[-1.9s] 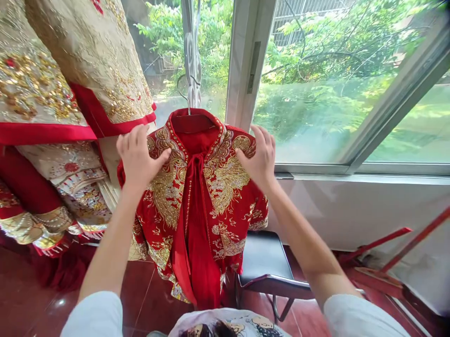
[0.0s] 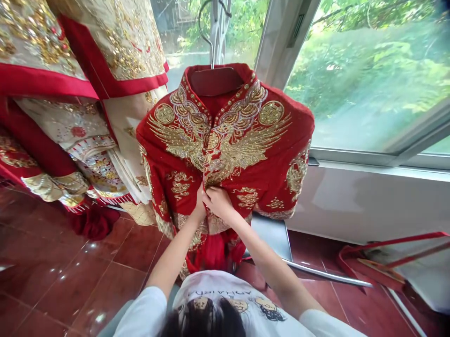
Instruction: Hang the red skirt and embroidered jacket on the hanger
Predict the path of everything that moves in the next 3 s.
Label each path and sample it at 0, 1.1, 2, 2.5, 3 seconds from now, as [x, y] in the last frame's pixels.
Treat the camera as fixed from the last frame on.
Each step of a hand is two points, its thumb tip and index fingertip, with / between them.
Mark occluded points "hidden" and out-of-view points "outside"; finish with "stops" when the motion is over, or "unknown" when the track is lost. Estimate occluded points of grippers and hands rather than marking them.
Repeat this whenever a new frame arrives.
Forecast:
right hand: [204, 196]/[207, 205] [235, 230]/[236, 226] [228, 246]/[231, 236] [222, 246]/[227, 234] [221, 243]/[225, 233]

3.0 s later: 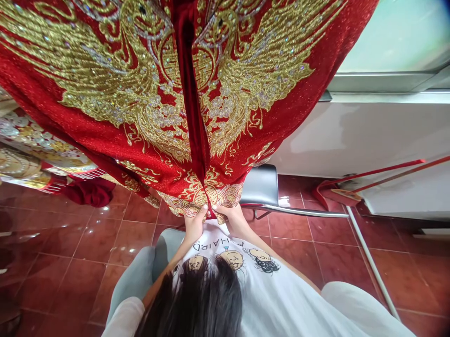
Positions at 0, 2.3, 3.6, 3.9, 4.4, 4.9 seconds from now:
right hand: [212, 207]/[216, 194] [209, 207]/[205, 204] [203, 208]/[209, 215] [202, 209]/[208, 213] [206, 205]/[210, 213] [207, 212]/[214, 214]

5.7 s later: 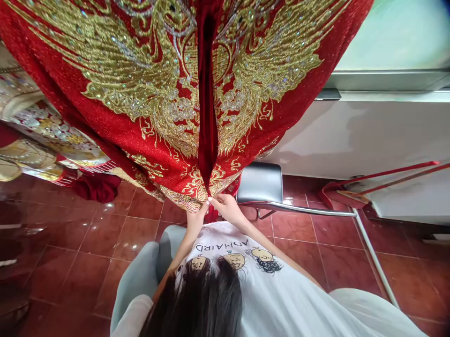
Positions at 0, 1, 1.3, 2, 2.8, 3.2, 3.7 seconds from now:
red jacket with gold embroidery: [214, 103] [215, 101] [206, 98] [198, 119] [211, 112] [205, 104] [217, 104]
left hand: [208, 201]/[204, 206] [211, 188]/[208, 192] unknown
right hand: [209, 199]/[217, 209] [206, 184]/[209, 190] [206, 156]/[204, 166] outside outside outside/[279, 44] [207, 171]/[216, 183]

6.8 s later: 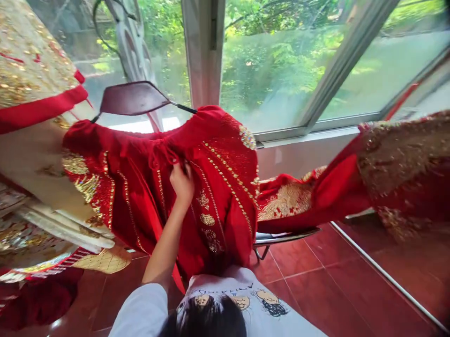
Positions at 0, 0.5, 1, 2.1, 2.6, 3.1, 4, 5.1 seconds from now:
red pleated skirt: [190, 192] [184, 194] [179, 204] [186, 211] [191, 213] [179, 202] [192, 193] [172, 208]
left hand: [185, 165]/[186, 166] [162, 197]/[173, 196] [193, 241]/[191, 256] [202, 254]/[193, 261] [178, 181]/[181, 170] [162, 176]/[164, 177] [174, 201]/[179, 202] [94, 219]/[102, 220]

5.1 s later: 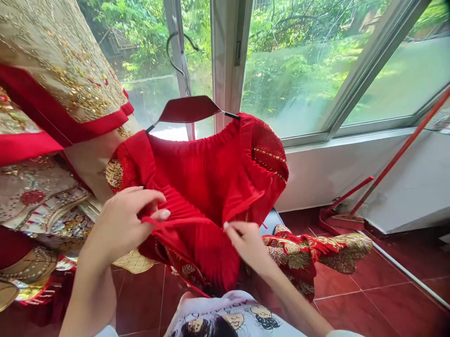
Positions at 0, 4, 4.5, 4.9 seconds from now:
red pleated skirt: [207, 206] [222, 217] [218, 223] [203, 221]
left hand: [164, 206]/[165, 209] [99, 137]/[110, 136] [101, 134]/[105, 136] unknown
right hand: [226, 225]/[233, 242] [275, 88]/[255, 109] unknown

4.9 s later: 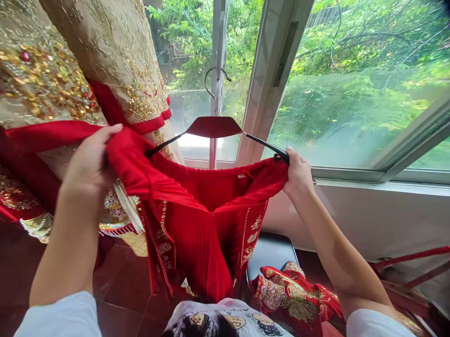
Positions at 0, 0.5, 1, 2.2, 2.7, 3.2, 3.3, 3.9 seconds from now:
red pleated skirt: [204, 225] [214, 220] [217, 220] [214, 216] [211, 217] [212, 227] [211, 222] [209, 221]
right hand: [286, 144]/[284, 155] [283, 144]/[280, 156] [293, 176]/[284, 163] [274, 159]/[272, 142] [258, 154]/[259, 153] [247, 142]/[246, 140] [240, 136]/[237, 133] [230, 136]/[228, 137]

